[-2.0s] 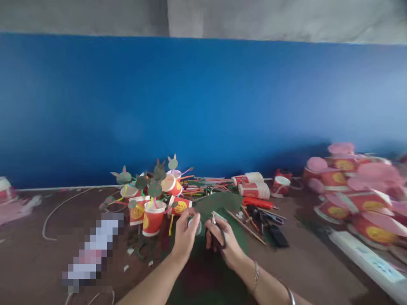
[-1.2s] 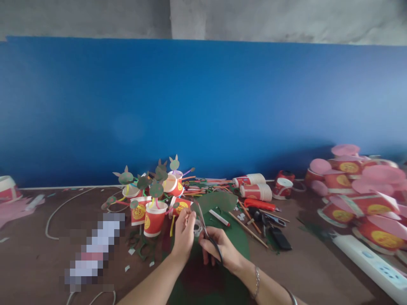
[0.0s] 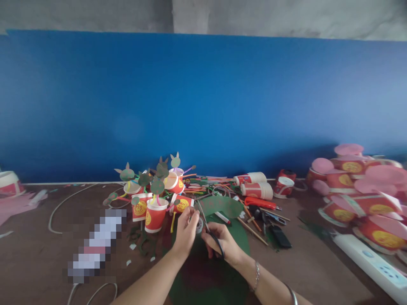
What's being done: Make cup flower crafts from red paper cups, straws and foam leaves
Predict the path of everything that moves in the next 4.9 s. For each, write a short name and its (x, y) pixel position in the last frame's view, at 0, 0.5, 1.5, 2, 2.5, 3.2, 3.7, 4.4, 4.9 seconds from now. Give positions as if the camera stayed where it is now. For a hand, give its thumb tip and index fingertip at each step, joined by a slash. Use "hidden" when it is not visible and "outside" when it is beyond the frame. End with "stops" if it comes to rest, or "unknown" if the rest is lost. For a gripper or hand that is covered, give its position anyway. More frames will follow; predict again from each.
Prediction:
green foam piece: (220, 206) (221, 208) (223, 208) (222, 208) (223, 209) (221, 210) (223, 211) (221, 210) (225, 213)

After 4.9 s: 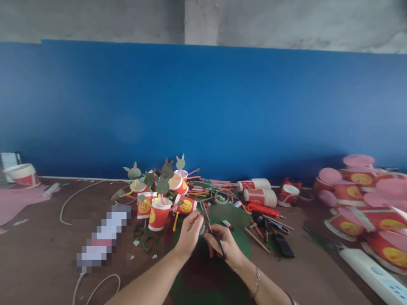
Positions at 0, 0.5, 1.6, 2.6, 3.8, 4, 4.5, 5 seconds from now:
black-handled scissors: (211, 230) (211, 230) (211, 231) (211, 231) (221, 225) (221, 222) (215, 231) (228, 218)
green foam piece: (228, 216) (230, 218) (228, 220) (225, 220) (237, 224) (237, 223) (227, 221) (198, 206)
left hand: (204, 215)/(200, 226) (203, 215)/(201, 225) (200, 216)/(199, 224) (199, 217)/(195, 225) (206, 227)/(205, 235) (206, 234)/(203, 239) (204, 216)/(205, 220) (208, 218)/(207, 221)
right hand: (201, 235)/(205, 239) (202, 235)/(207, 242) (202, 236)/(207, 243) (202, 237)/(206, 244) (214, 224)/(218, 247) (218, 220)/(218, 243) (207, 232)/(216, 245) (220, 217)/(218, 215)

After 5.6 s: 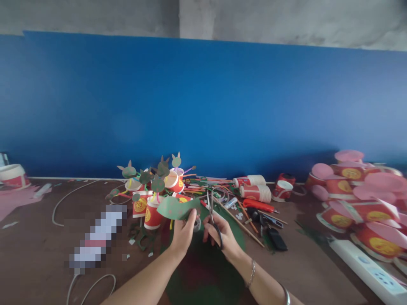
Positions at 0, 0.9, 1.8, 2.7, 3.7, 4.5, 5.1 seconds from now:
left hand: (196, 210)/(198, 212) (198, 212)/(200, 215) (200, 211)/(202, 219) (200, 212)/(198, 223) (199, 213)/(198, 218) (197, 212)/(198, 211) (198, 213)/(200, 211)
right hand: (205, 224)/(204, 226) (199, 231)/(200, 234) (199, 230)/(204, 234) stops

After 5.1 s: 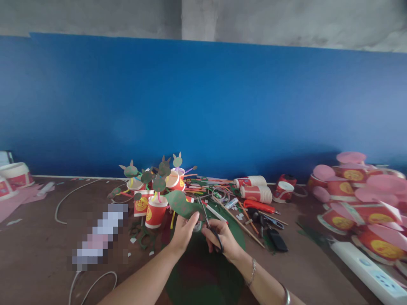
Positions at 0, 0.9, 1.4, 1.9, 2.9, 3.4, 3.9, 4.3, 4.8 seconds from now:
green foam piece: (182, 204) (182, 203) (182, 201) (188, 196) (203, 190) (210, 196) (212, 197) (212, 197) (215, 202)

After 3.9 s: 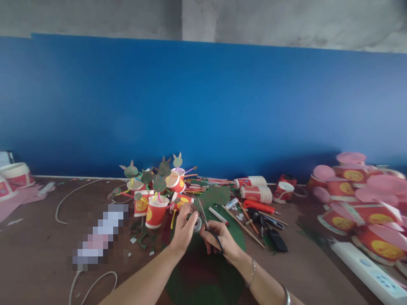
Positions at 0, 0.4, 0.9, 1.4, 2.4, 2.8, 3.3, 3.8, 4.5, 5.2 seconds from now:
green foam piece: (212, 197) (212, 197) (215, 202) (215, 203) (218, 207) (219, 208) (220, 209) (220, 212) (221, 213) (222, 216)
left hand: (197, 211)/(200, 209) (198, 212)/(199, 211) (197, 212)/(195, 217) (198, 211)/(196, 218) (199, 214)/(198, 220) (200, 215)/(199, 221) (197, 211)/(201, 210) (197, 212)/(199, 222) (198, 212)/(201, 218) (199, 214)/(202, 215)

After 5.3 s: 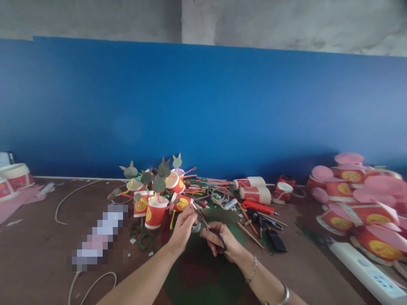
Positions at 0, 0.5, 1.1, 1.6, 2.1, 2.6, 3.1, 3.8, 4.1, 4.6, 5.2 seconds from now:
black-handled scissors: (209, 228) (209, 230) (211, 227) (214, 222) (212, 227) (217, 220) (211, 224) (209, 228) (210, 226) stops
green foam piece: (221, 216) (218, 215) (224, 214) (229, 216) (219, 212) (212, 206) (180, 200) (184, 205) (186, 209) (188, 211) (191, 214)
left hand: (197, 214)/(201, 215) (196, 215)/(192, 226) (199, 221)/(195, 230) (204, 226)/(198, 236) (200, 216)/(199, 222) (202, 217)/(201, 224) (190, 208)/(190, 209) (193, 211)/(194, 214) (193, 211)/(192, 205) (197, 212)/(198, 217) (198, 214)/(196, 227)
right hand: (202, 233)/(203, 239) (201, 236)/(203, 240) (202, 231)/(212, 237) (208, 225)/(215, 240) (206, 231)/(208, 237) (208, 223)/(213, 230) (204, 228)/(205, 231) (198, 234)/(203, 239) (201, 230)/(203, 235) (202, 229)/(205, 234) (203, 227)/(206, 231)

